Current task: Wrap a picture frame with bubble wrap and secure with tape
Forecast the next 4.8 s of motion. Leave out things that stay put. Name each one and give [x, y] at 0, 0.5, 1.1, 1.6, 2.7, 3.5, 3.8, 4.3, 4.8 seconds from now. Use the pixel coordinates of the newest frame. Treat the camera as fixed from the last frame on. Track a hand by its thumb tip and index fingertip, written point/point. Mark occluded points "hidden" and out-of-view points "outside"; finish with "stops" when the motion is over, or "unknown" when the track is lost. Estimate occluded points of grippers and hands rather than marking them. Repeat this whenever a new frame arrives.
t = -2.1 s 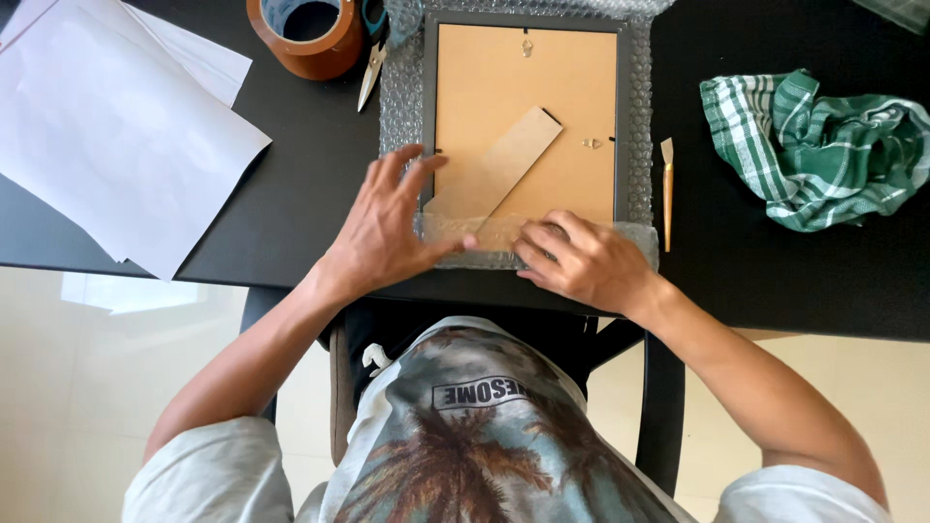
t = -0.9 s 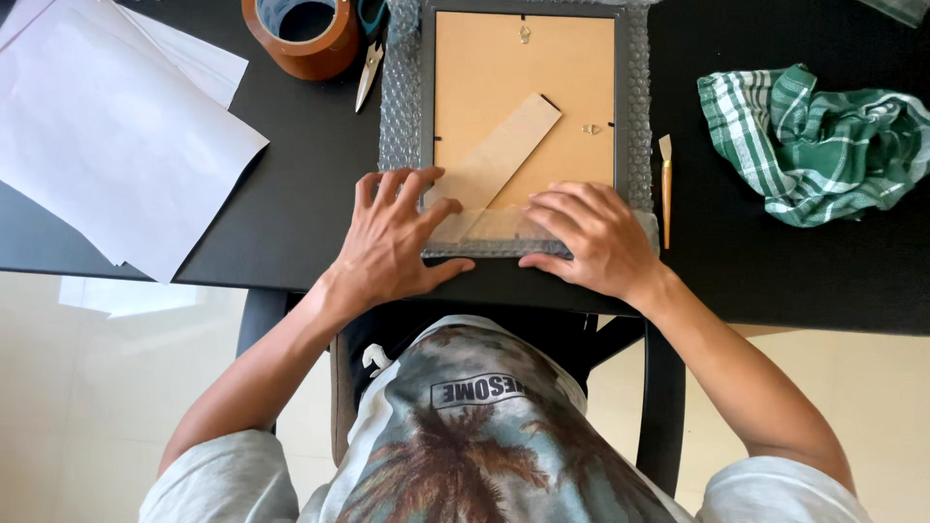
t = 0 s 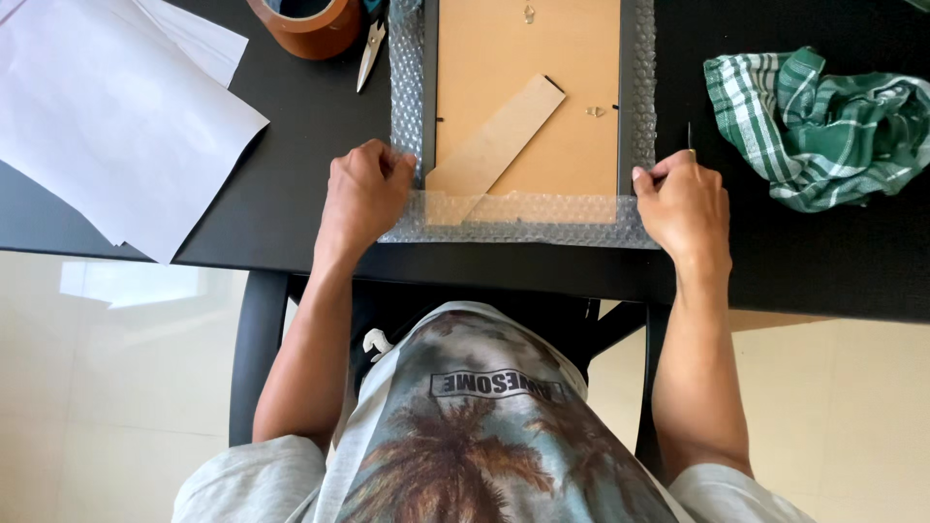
black picture frame: [526, 108] [532, 106] [526, 119] [514, 142] [535, 201] [546, 189] [538, 184] [522, 138] outside
bubble wrap sheet: [523, 108] [527, 106] [514, 116] [504, 135] [518, 89] [517, 67] [553, 22] [560, 13] outside
left hand: [412, 163]/[397, 182] [414, 160]/[408, 183] [430, 168]/[417, 179] [407, 195]/[398, 214] outside outside outside outside unknown
right hand: [644, 173]/[661, 173] [634, 168]/[653, 170] [620, 188]/[635, 187] [524, 279]/[526, 277] [569, 298]/[569, 303] [608, 274]/[574, 282] [593, 256]/[561, 274] [554, 199]/[545, 205] outside

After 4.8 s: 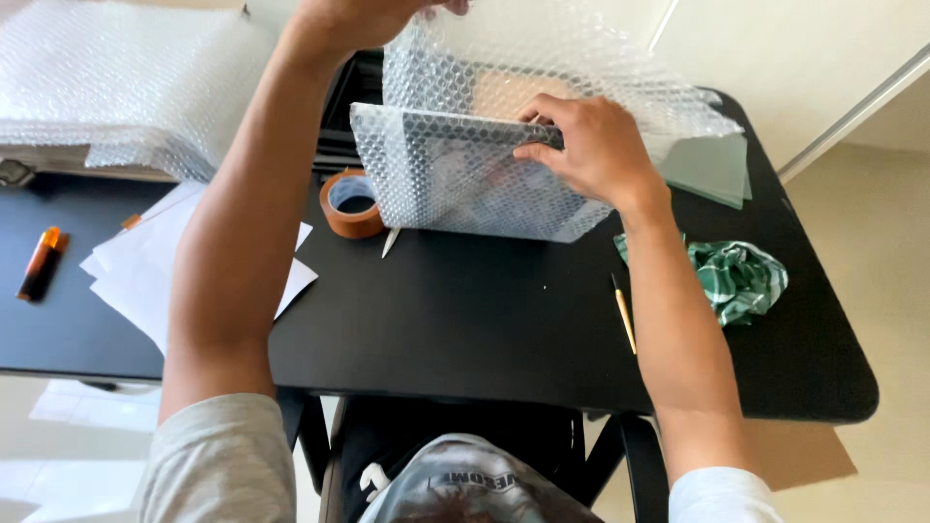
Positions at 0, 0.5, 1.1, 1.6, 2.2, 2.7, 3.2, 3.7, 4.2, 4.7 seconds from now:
black picture frame: [501, 171] [500, 149] [496, 141] [503, 142] [504, 147] [503, 144] [507, 146] [497, 153] [500, 147] [502, 169]
bubble wrap sheet: [501, 123] [501, 104] [497, 121] [496, 134] [499, 139] [499, 134] [500, 137] [494, 144] [498, 140] [499, 164]
left hand: outside outside outside [436, 5]/[445, 11] [429, 121]/[428, 134] [463, 138]/[454, 117] [499, 115]/[504, 29] [499, 131]/[502, 41] [446, 111]/[408, 106] [453, 121]/[427, 125]
right hand: [513, 154]/[521, 125] [509, 84]/[516, 62] [512, 78]/[544, 44] [551, 63]/[555, 40] [552, 107]/[551, 120] [548, 113]/[543, 123] [550, 115]/[540, 122] [508, 130]/[535, 57] [518, 122]/[540, 40] [569, 123]/[575, 135]

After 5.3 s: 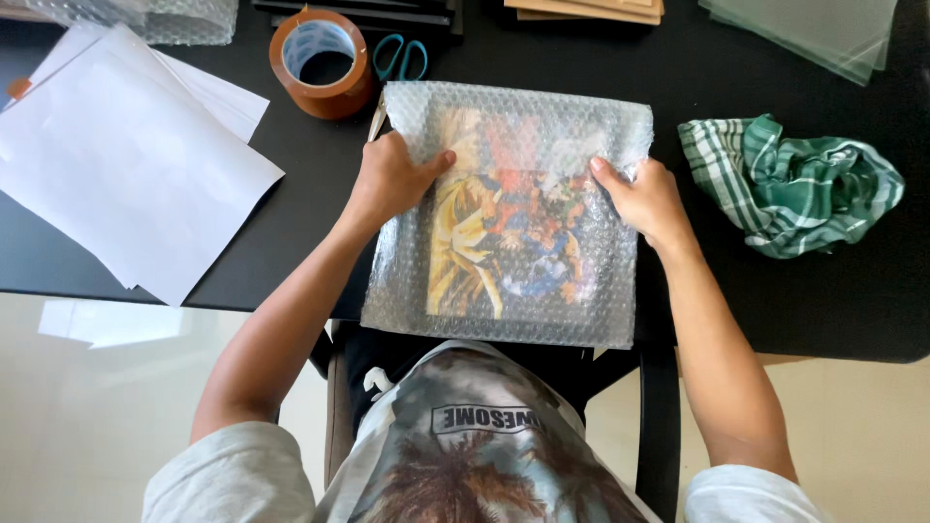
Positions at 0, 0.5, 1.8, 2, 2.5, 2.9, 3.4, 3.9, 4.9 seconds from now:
bubble wrap sheet: [507, 212] [507, 220] [502, 230] stops
roll of brown packing tape: [323, 64] [323, 64] [339, 19] [451, 45] [496, 83] [492, 121] [497, 165] [501, 185] [524, 183]
left hand: [449, 155]/[407, 170] [456, 175]/[391, 142] [382, 92]/[372, 74] [454, 101]/[453, 110] [487, 138]/[477, 142] [480, 82]/[496, 39] [505, 112]/[511, 101] [504, 129]/[510, 128] [520, 128]/[520, 128]
right hand: [596, 166]/[623, 193] [589, 176]/[639, 174] [476, 164]/[481, 150] [484, 164]/[498, 117] [493, 138]/[519, 111] [506, 156]/[507, 127] [526, 159]/[508, 152] [522, 193]/[535, 117] [486, 230]/[514, 211]

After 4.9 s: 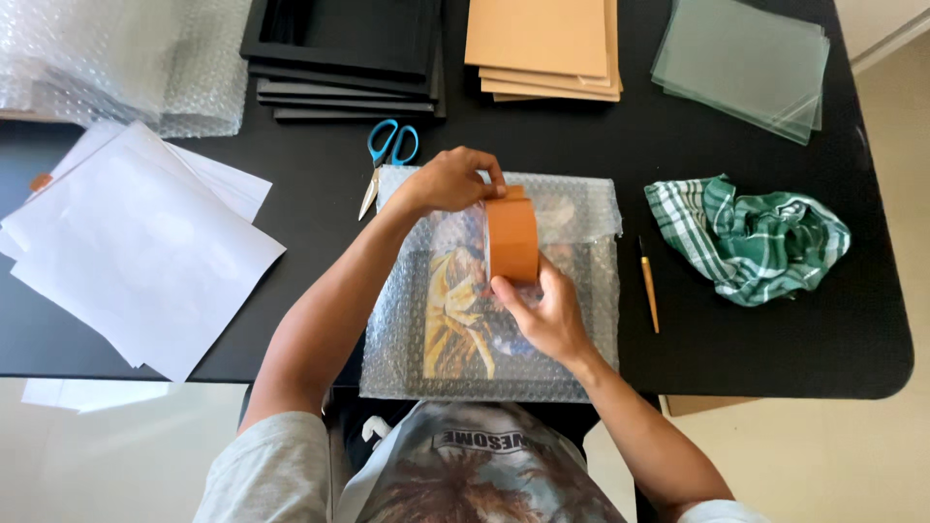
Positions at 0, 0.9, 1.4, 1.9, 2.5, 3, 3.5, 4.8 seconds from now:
roll of brown packing tape: [510, 240] [523, 308] [519, 304] [516, 309] [513, 318] [507, 315] [505, 316] [518, 314]
blue-handled scissors: [384, 161] [384, 161] [384, 161] [384, 161] [384, 161] [377, 154] [373, 127] [572, 257]
left hand: [504, 188]/[504, 187] [500, 212]/[500, 208] [504, 221]/[505, 214] [490, 283]/[488, 296] [518, 343]/[498, 338] [514, 332]/[494, 336] [513, 332]/[492, 336] [527, 339]/[505, 342]
right hand: [478, 285]/[503, 266] [512, 287]/[510, 294] [518, 299]/[514, 284] [522, 303]/[513, 288] [472, 164]/[474, 162] [409, 133]/[381, 131] [415, 114]/[408, 112] [585, 264]/[591, 293]

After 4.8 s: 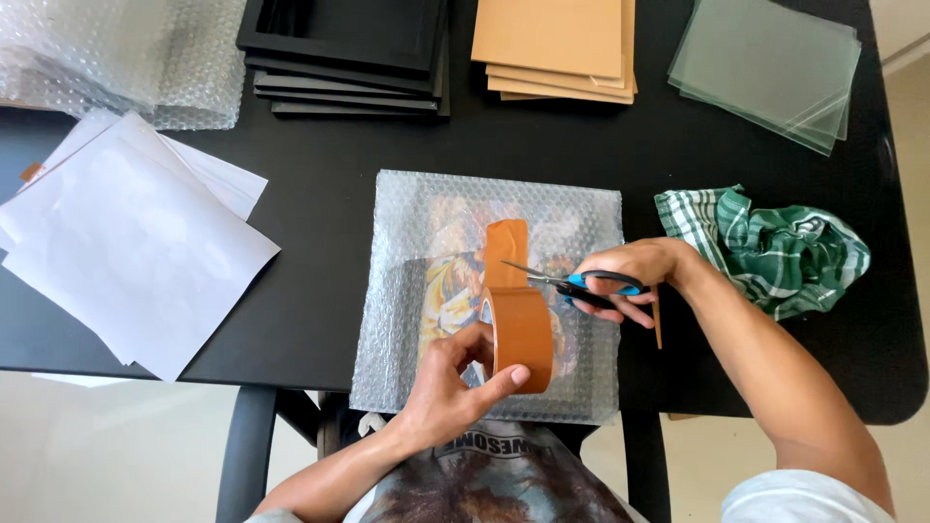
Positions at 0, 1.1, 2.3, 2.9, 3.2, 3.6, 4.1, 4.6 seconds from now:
roll of brown packing tape: [517, 338] [440, 350] [398, 200] [528, 186] [570, 142] [542, 120] stops
blue-handled scissors: [575, 285] [588, 321] [648, 165] stops
left hand: [525, 366]/[502, 366] [439, 384]/[432, 370] [418, 245]/[407, 235] [519, 238]/[514, 218] [508, 305]/[516, 276] [512, 332]/[510, 273] [509, 318]/[498, 253] [508, 326]/[500, 262]
right hand: [590, 287]/[595, 313] [617, 347]/[603, 337] [473, 336]/[492, 271] [546, 210]/[556, 159] [542, 171]/[593, 117] [523, 165]/[532, 103] [497, 273]/[496, 228] [499, 319]/[505, 257]

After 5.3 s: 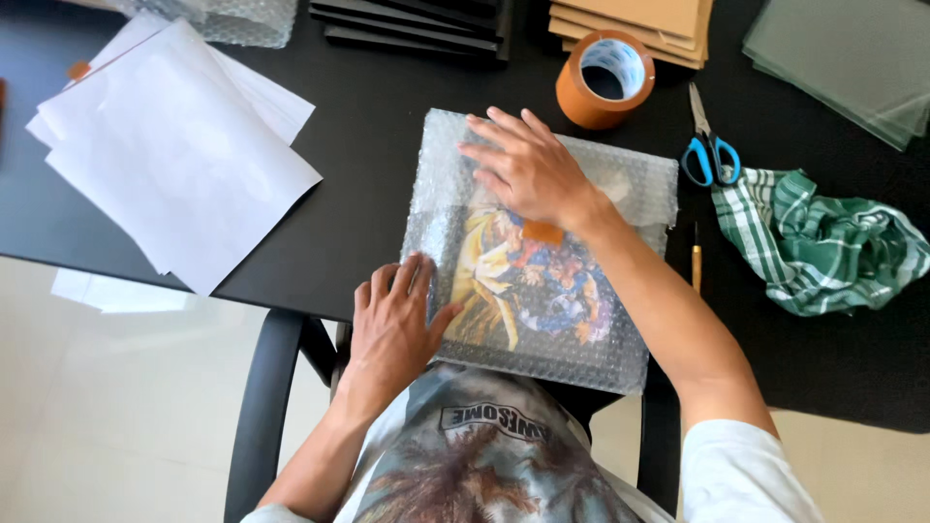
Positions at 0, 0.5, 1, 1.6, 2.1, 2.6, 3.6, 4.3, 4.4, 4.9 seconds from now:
black picture frame: [535, 257] [524, 254] [471, 209] [533, 142] [547, 144] [539, 135] [563, 178] [567, 177] [564, 174] [558, 175]
bubble wrap sheet: [533, 254] [523, 251] [466, 194] [539, 120] [553, 125] [545, 112] [562, 168] [567, 169] [565, 165] [556, 164]
left hand: [462, 311]/[427, 264] [428, 359]/[401, 370] [330, 210]/[336, 226] outside outside unknown
right hand: [475, 179]/[467, 153] [456, 149]/[476, 116] [505, 44]/[530, 60] [726, 20]/outside [716, 31]/outside [716, 28]/outside [747, 82]/[733, 74] [734, 57]/[736, 55] [730, 49]/[734, 52] [737, 54]/[742, 53]

